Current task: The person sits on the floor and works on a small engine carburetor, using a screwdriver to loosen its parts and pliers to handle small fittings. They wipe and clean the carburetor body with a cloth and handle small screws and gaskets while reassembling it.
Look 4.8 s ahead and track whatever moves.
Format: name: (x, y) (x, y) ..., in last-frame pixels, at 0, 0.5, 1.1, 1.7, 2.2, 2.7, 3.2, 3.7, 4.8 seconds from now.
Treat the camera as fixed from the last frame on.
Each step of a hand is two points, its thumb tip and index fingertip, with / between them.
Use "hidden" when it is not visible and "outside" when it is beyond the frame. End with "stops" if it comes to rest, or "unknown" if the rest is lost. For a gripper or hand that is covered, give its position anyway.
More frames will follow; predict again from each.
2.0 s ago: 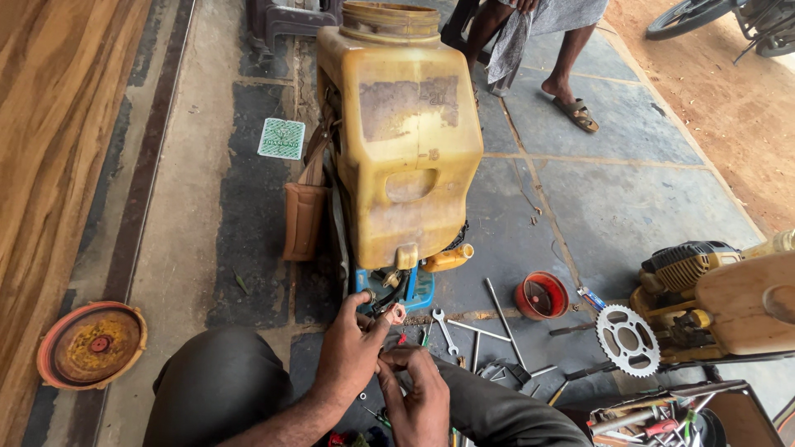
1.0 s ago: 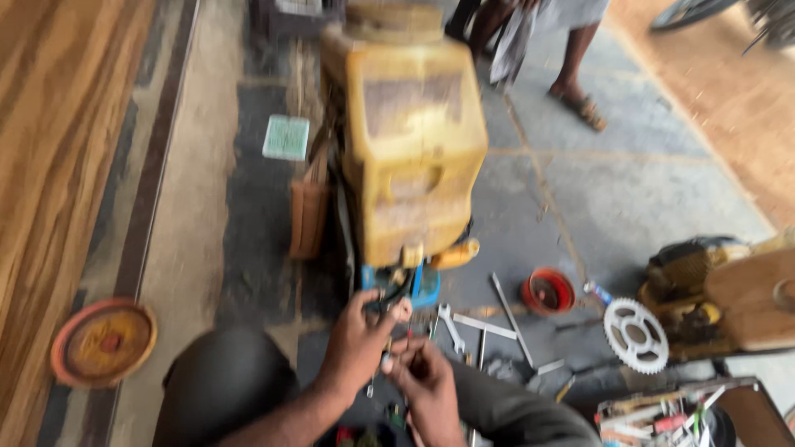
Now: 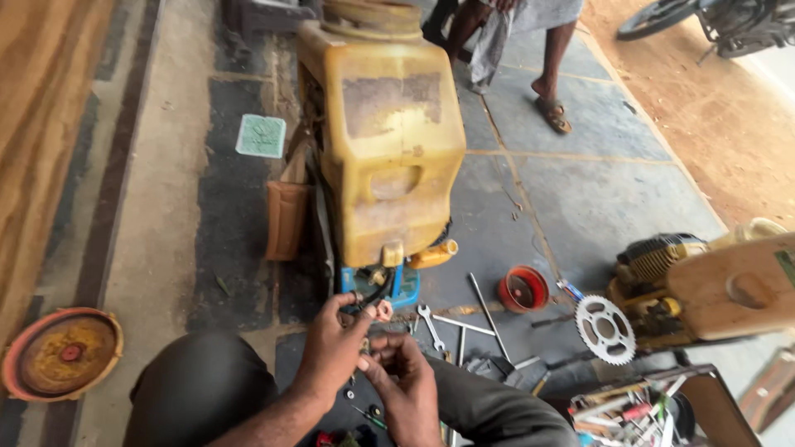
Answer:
small black ring-shaped fitting: hidden hidden hidden hidden hidden hidden (402, 336) (392, 344) (385, 340)
left hand: (371, 310)/(359, 300) (374, 312)/(353, 296) (376, 313)/(350, 296) (381, 330)/(356, 316) (373, 322)/(354, 324) (369, 307)/(355, 309) (394, 338)/(385, 317) (393, 351)/(387, 318) (388, 348)/(379, 316)
right hand: (361, 365)/(372, 349) (360, 363)/(371, 364) (363, 378)/(361, 364) (375, 400)/(363, 377) (369, 391)/(358, 366) (357, 378)/(360, 359) (409, 352)/(404, 341) (395, 361)/(395, 349) (387, 357)/(387, 344)

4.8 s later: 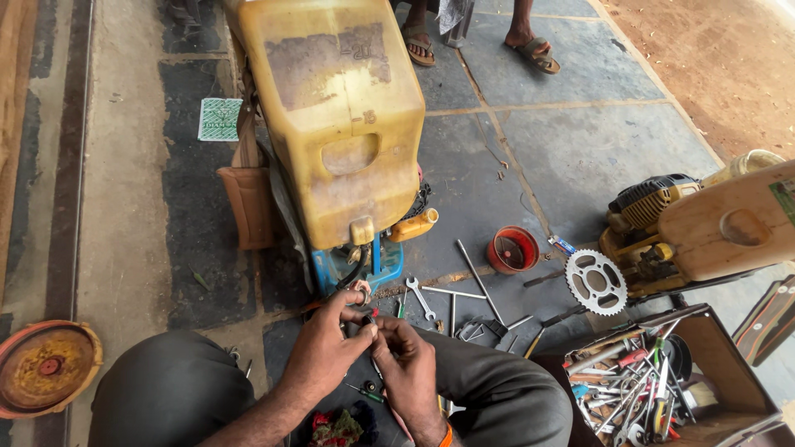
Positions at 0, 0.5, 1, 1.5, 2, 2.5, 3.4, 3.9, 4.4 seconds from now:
small black ring-shaped fitting: (369, 320) (375, 325) (376, 332) (387, 324) (394, 332) (382, 325) stops
left hand: (372, 329)/(360, 297) (369, 328)/(365, 310) (368, 330)/(368, 322) (378, 329)/(378, 315) (383, 333)/(376, 320) (376, 328)/(374, 314) stops
right hand: (372, 337)/(372, 325) (383, 333)/(375, 324) (382, 336)/(375, 339) (392, 338)/(384, 342) (390, 342)/(379, 337) (387, 345)/(388, 321) (389, 340)/(387, 331) stops

